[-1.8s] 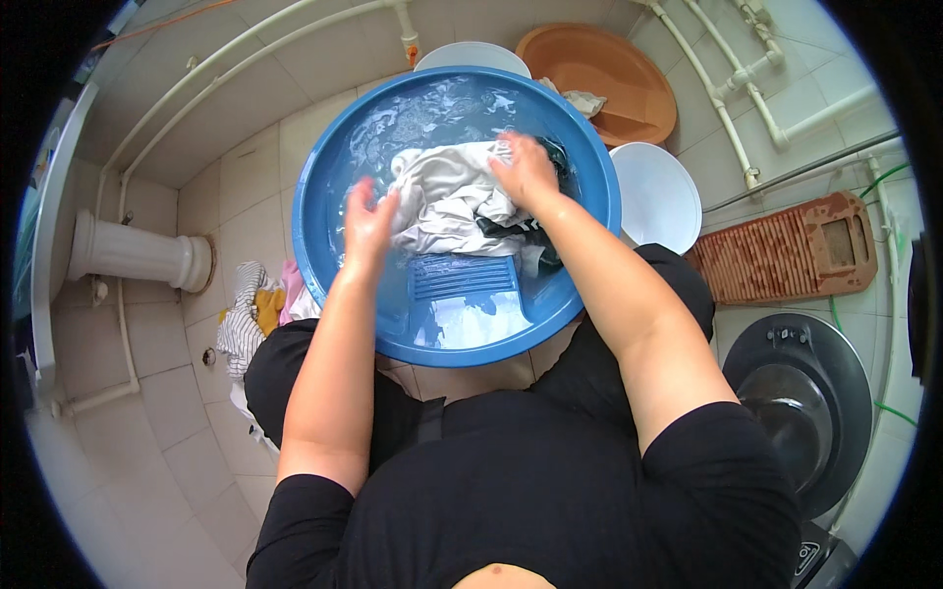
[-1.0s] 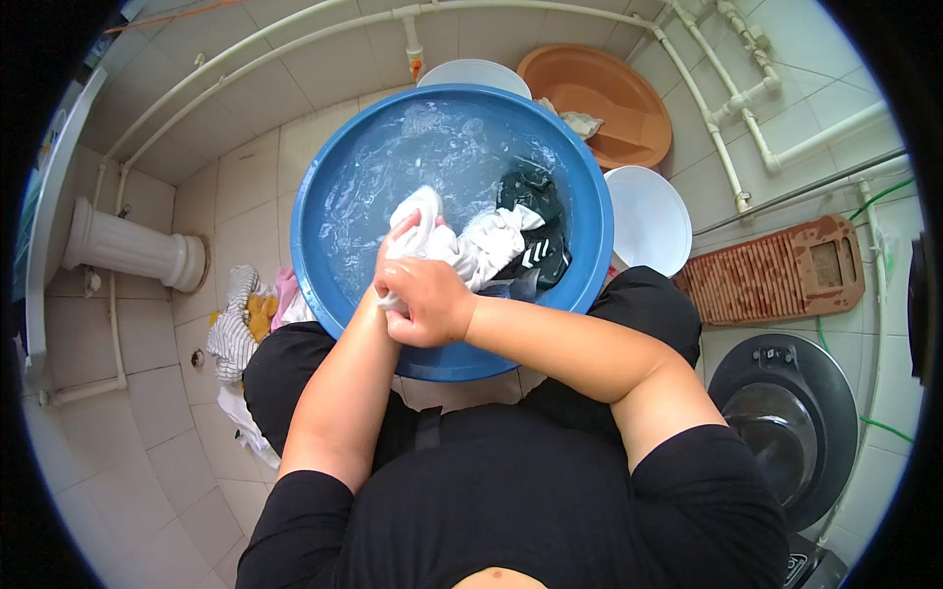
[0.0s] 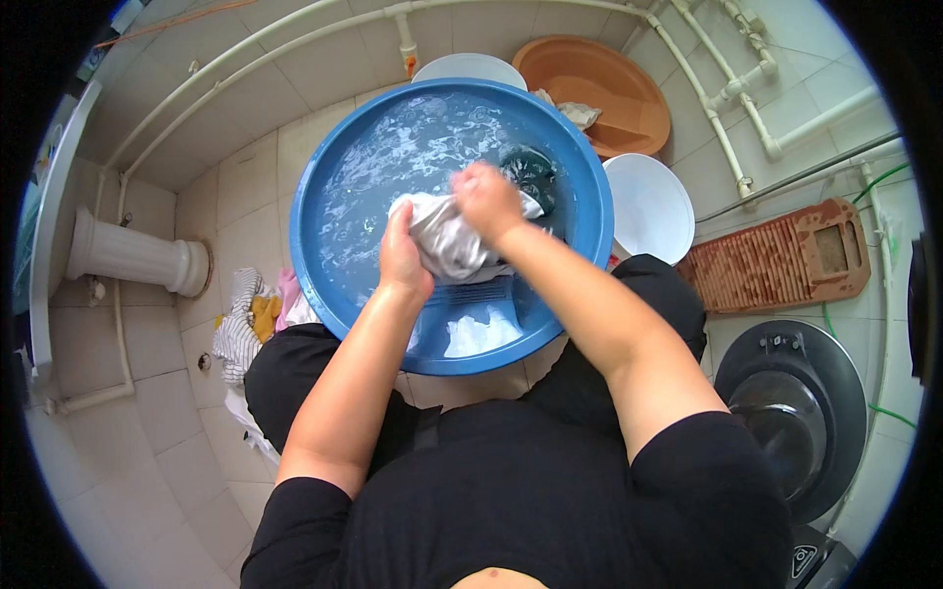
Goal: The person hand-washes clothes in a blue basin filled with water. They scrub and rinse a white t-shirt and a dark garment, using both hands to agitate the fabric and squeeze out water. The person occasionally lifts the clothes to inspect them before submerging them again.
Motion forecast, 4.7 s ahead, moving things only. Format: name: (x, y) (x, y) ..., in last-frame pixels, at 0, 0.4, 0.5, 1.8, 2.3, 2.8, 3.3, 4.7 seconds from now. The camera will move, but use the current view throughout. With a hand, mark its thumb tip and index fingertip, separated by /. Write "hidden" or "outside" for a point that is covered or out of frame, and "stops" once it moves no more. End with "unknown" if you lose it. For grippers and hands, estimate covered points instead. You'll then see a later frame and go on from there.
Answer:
white t-shirt with dark green trim: (457, 236) (454, 228) (454, 224) (447, 224) (472, 238) (484, 237) (451, 234) (452, 227)
left hand: (401, 205)/(419, 194) (394, 219)/(403, 224) (394, 211)/(404, 212) (393, 221)/(384, 217) (405, 206)/(438, 209) (404, 224)/(431, 220) (385, 222)/(399, 220) (405, 223)/(406, 224)
right hand: (455, 181)/(461, 188) (500, 221)/(520, 215) (484, 222)/(494, 200) (475, 211)/(496, 196) (393, 303)/(393, 281) (405, 271)/(415, 263) (483, 207)/(505, 206) (475, 218)/(500, 207)

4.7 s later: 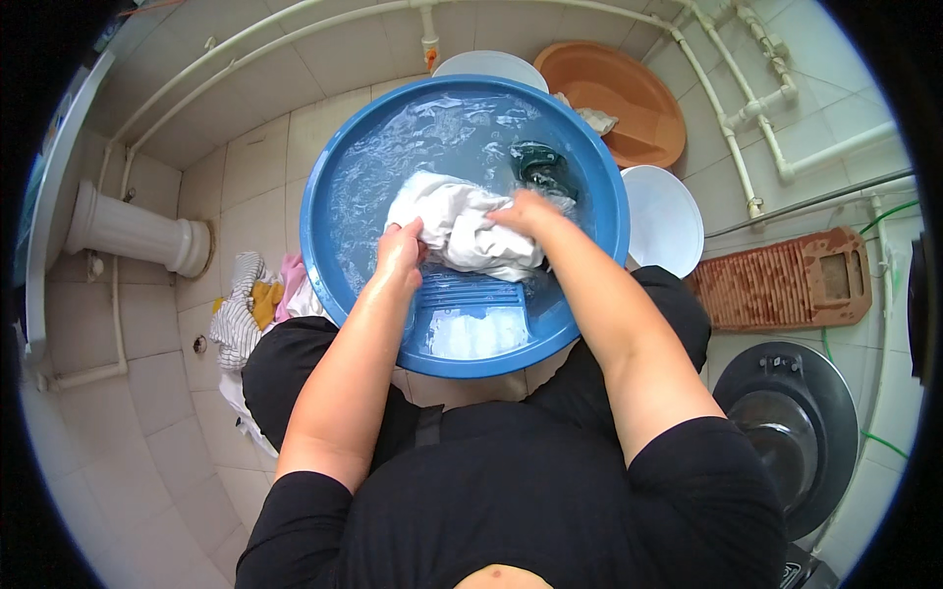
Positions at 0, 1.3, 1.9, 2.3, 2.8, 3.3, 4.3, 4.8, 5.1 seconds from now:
white t-shirt with dark green trim: (466, 225) (465, 226) (473, 224) (449, 227) (460, 249) (467, 230) (481, 258) (480, 246) (459, 258)
left hand: (419, 218)/(419, 219) (405, 192)/(418, 184) (453, 220)/(432, 219) (401, 196)/(426, 197) (445, 208)/(475, 203) (412, 189)/(458, 188) (474, 209)/(467, 239) (423, 202)/(437, 221) (442, 218)/(467, 219)
right hand: (489, 218)/(514, 209) (497, 182)/(497, 180) (495, 194)/(511, 178) (459, 232)/(459, 208) (453, 204)/(473, 212) (515, 154)/(532, 159) (493, 217)/(511, 201) (402, 289)/(408, 260) (452, 208)/(461, 200)

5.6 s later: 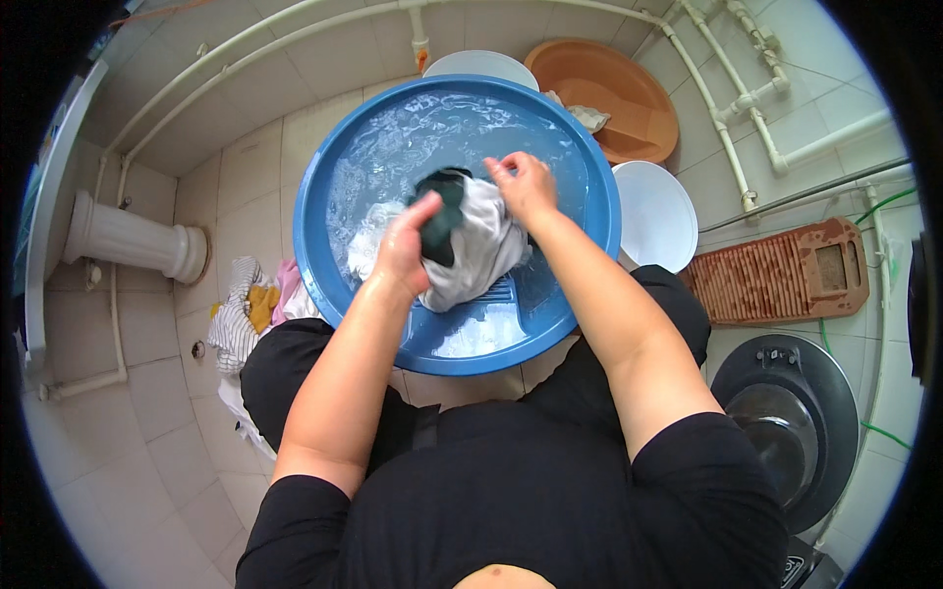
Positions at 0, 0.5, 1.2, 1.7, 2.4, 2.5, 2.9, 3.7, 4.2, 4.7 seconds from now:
white t-shirt with dark green trim: (460, 239) (441, 241) (423, 234) (441, 207) (402, 208) (412, 219) (405, 222) (396, 218) (407, 223) (429, 227)
left hand: (434, 197)/(452, 199) (403, 196)/(437, 196) (411, 216)/(443, 211) (400, 201)/(358, 199) (406, 213)/(433, 205) (422, 216)/(444, 206) (421, 218)/(445, 212) (404, 201)/(421, 209) (417, 213)/(443, 213) (468, 239)/(480, 243)
right hand: (486, 165)/(506, 167) (456, 202)/(462, 184) (390, 284)/(401, 274) (493, 204)/(521, 194) (408, 270)/(412, 252) (435, 224)/(446, 221) (446, 211)/(459, 206) (405, 266)/(427, 257) (435, 219)/(449, 228) (494, 185)/(508, 176)

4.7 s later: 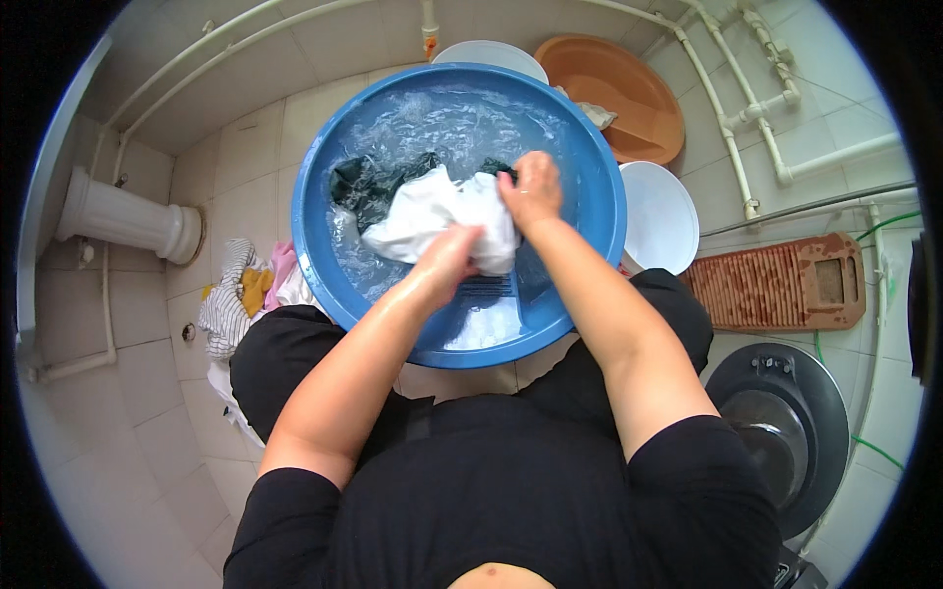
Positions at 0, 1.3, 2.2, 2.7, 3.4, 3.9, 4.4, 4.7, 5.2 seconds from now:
white t-shirt with dark green trim: (435, 215) (457, 200) (453, 235) (483, 253) (464, 241) (472, 247) (495, 204) (476, 233) (442, 227)
left hand: (475, 229)/(487, 235) (394, 162)/(427, 161) (509, 273)/(501, 281) (439, 247)/(439, 238) (496, 317)/(511, 299) (445, 237)/(442, 230) (437, 188)/(424, 175) (403, 207)/(423, 192) (419, 200)/(442, 205)
right hand: (503, 177)/(518, 169) (476, 174)/(466, 172) (494, 173)/(508, 160) (546, 142)/(550, 146) (534, 254)/(527, 245) (531, 230)/(531, 226) (565, 127)/(554, 139) (529, 168)/(519, 165) (414, 277)/(425, 264)

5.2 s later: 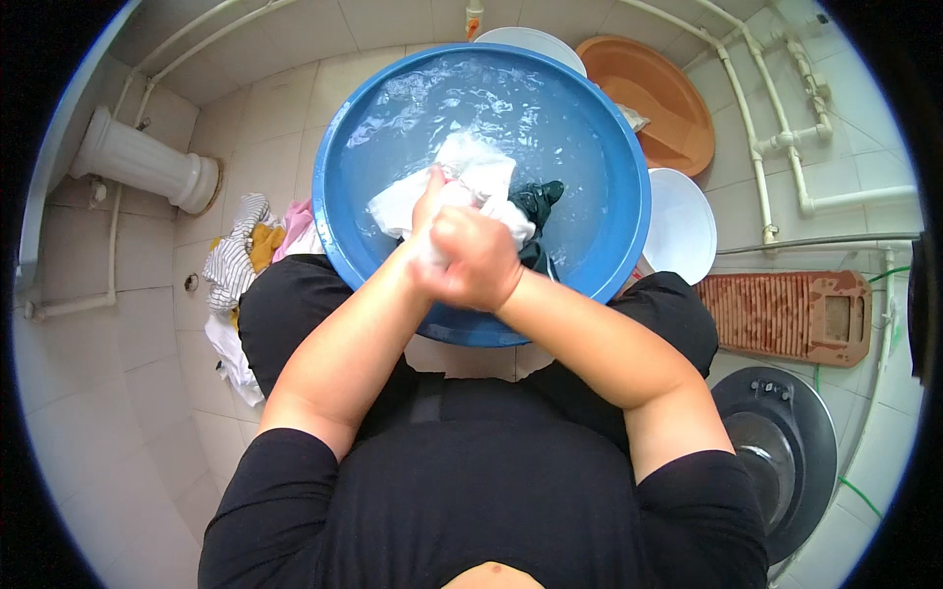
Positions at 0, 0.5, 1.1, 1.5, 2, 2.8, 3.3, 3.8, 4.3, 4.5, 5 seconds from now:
white t-shirt with dark green trim: (464, 199) (477, 207) (504, 196) (497, 195) (497, 205) (491, 202) (485, 211) (492, 245) (491, 230) (509, 220) (482, 215)
left hand: (443, 171)/(466, 179) (462, 173)/(488, 178) (475, 173)/(469, 179) (466, 162)/(478, 160) (453, 169)/(484, 177) (449, 171)/(481, 173) (458, 172)/(481, 169) (505, 225)/(505, 207) (473, 199)/(470, 193) (482, 202)/(470, 199) (429, 151)/(451, 152)
right hand: (430, 244)/(443, 233) (477, 176)/(480, 187) (543, 145)/(559, 155) (543, 171)/(554, 169) (449, 203)/(474, 207) (438, 210)/(458, 214) (470, 179)/(483, 186) (520, 178)/(515, 168) (554, 182)/(556, 181) (585, 130)/(586, 138) (512, 178)/(520, 175)

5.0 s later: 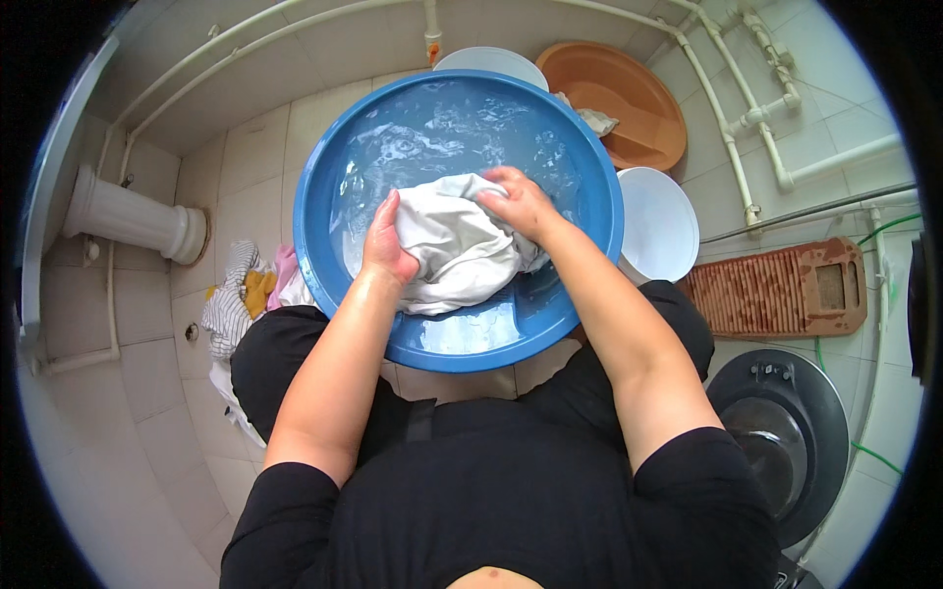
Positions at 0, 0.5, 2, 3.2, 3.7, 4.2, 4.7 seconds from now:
white t-shirt with dark green trim: (457, 243) (456, 259) (458, 246) (434, 212) (460, 213) (463, 227) (468, 229)
left hand: (397, 188)/(419, 186) (435, 204)/(467, 202) (432, 213)/(453, 216) (352, 173)/(374, 158) (399, 189)/(430, 182) (425, 195)/(451, 199) (429, 195)/(469, 203)
right hand: (482, 203)/(490, 198) (430, 207)/(447, 215) (406, 275)/(429, 271) (515, 233)/(522, 208) (520, 209)/(524, 202) (409, 287)/(422, 270) (445, 206)/(459, 208)

